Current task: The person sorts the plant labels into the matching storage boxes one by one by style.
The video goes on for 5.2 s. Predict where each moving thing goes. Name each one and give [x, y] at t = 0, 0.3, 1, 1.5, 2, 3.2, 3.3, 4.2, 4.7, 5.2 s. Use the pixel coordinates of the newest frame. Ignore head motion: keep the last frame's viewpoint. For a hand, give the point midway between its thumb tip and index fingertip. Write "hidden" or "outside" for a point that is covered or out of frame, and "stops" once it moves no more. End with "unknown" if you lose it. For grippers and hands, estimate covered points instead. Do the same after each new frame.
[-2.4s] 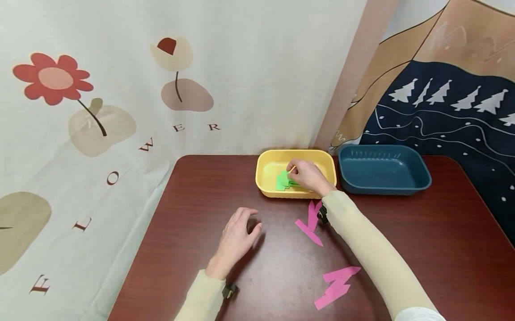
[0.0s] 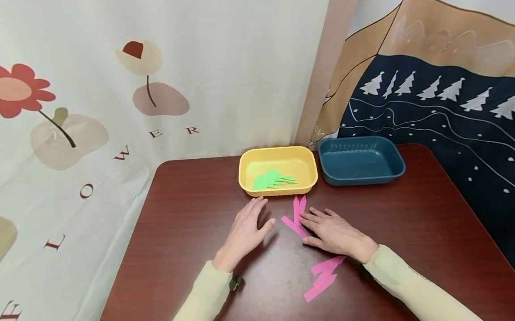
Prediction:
pink pointed plant label: [303, 208] [318, 215] [327, 217] [335, 214] [334, 215] [346, 167] [344, 169] [304, 181] stops
dark blue storage box: [361, 161] [361, 161] [361, 161] [361, 161] [361, 161] [361, 161] [361, 161] [360, 162] [350, 164] [325, 167]
yellow storage box: [278, 171] [278, 171] [278, 171] [278, 171] [278, 171] [278, 171] [278, 171] [278, 171] [271, 171] [246, 174]
left hand: [263, 211] [266, 212] [274, 215] [271, 217] [269, 219] [265, 220] [264, 220] [270, 217] [263, 218] [259, 217]
right hand: [295, 231] [312, 235] [323, 223] [335, 222] [337, 224] [345, 165] [343, 167] [394, 148] [384, 159] [358, 164]

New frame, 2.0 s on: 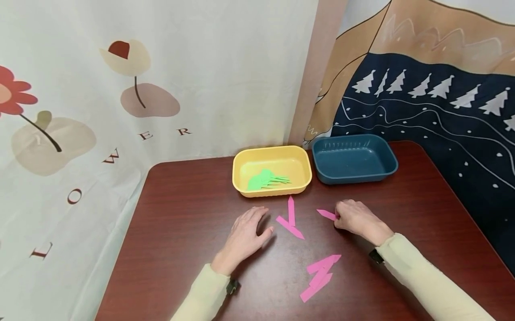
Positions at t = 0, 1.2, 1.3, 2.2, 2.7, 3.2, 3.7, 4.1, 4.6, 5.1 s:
pink pointed plant label: [328, 215] [339, 166] [337, 168] [298, 181] stops
dark blue storage box: [354, 160] [354, 160] [354, 160] [354, 160] [343, 162] [319, 166] [314, 167] stops
yellow storage box: [272, 171] [272, 171] [272, 171] [272, 171] [265, 171] [240, 175] stops
left hand: [263, 220] [259, 221] [259, 222] [265, 218] [257, 219] [253, 219] [270, 218] [283, 223] [279, 227] [276, 228]
right hand: [332, 224] [339, 164] [336, 166] [386, 146] [377, 157] [351, 162] [350, 160] [354, 163] [343, 169] unknown

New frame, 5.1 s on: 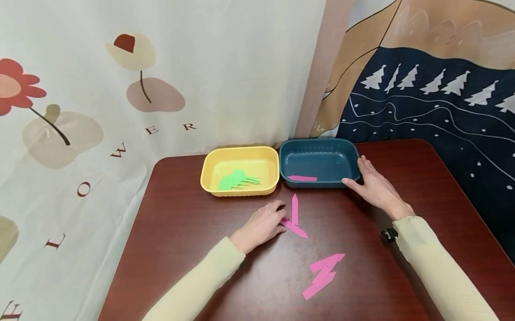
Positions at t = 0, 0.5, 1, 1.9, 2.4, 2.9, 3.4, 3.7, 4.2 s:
pink pointed plant label: [295, 228] [294, 232] [287, 235] [293, 238] [294, 238] [293, 238] [299, 215] [310, 199] [320, 173]
left hand: [280, 226] [275, 229] [272, 230] [280, 236] [281, 233] [278, 238] [287, 217] [294, 199] [304, 174]

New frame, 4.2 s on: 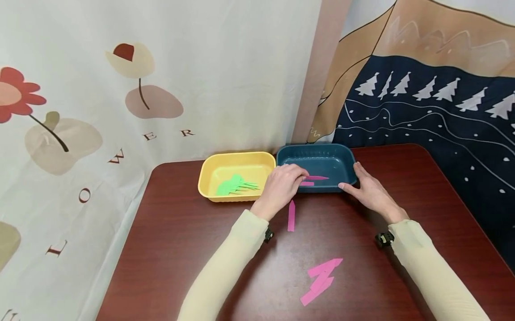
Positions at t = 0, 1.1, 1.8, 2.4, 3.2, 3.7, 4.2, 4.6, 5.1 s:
pink pointed plant label: [315, 177] [312, 180] [307, 184] stops
left hand: [301, 178] [301, 177] [310, 179] [294, 207] [278, 217] [286, 218] [284, 220] [280, 221] [275, 221]

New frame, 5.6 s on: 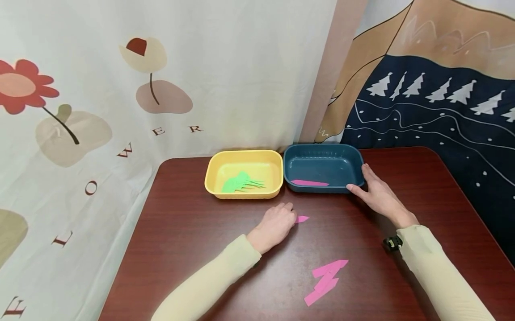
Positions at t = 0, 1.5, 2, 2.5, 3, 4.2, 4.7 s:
pink pointed plant label: [300, 219] [299, 222] [299, 224] [299, 224] [309, 201] [315, 182] hidden
left hand: [286, 221] [284, 217] [283, 219] [287, 222] [295, 200] [302, 174] [324, 212]

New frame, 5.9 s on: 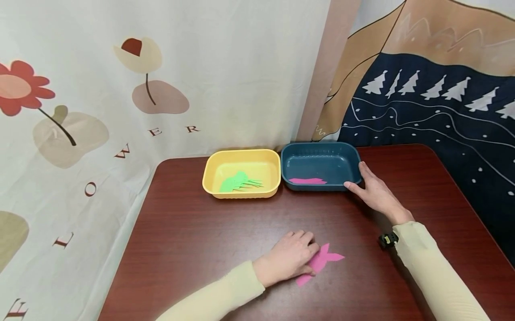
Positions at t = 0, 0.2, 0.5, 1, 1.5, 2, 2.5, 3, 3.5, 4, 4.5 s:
pink pointed plant label: [319, 257] [311, 243] [311, 240] [314, 242] [311, 242] [311, 242] [313, 225] [315, 188] [316, 172] [315, 177] [316, 181]
pink pointed plant label: [329, 257] [323, 247] stops
pink pointed plant label: [309, 274] [302, 258] stops
left hand: [310, 264] [302, 251] [294, 238] [296, 241] [296, 240] [295, 243] [296, 228] [299, 189] [299, 173] [297, 176] [306, 178]

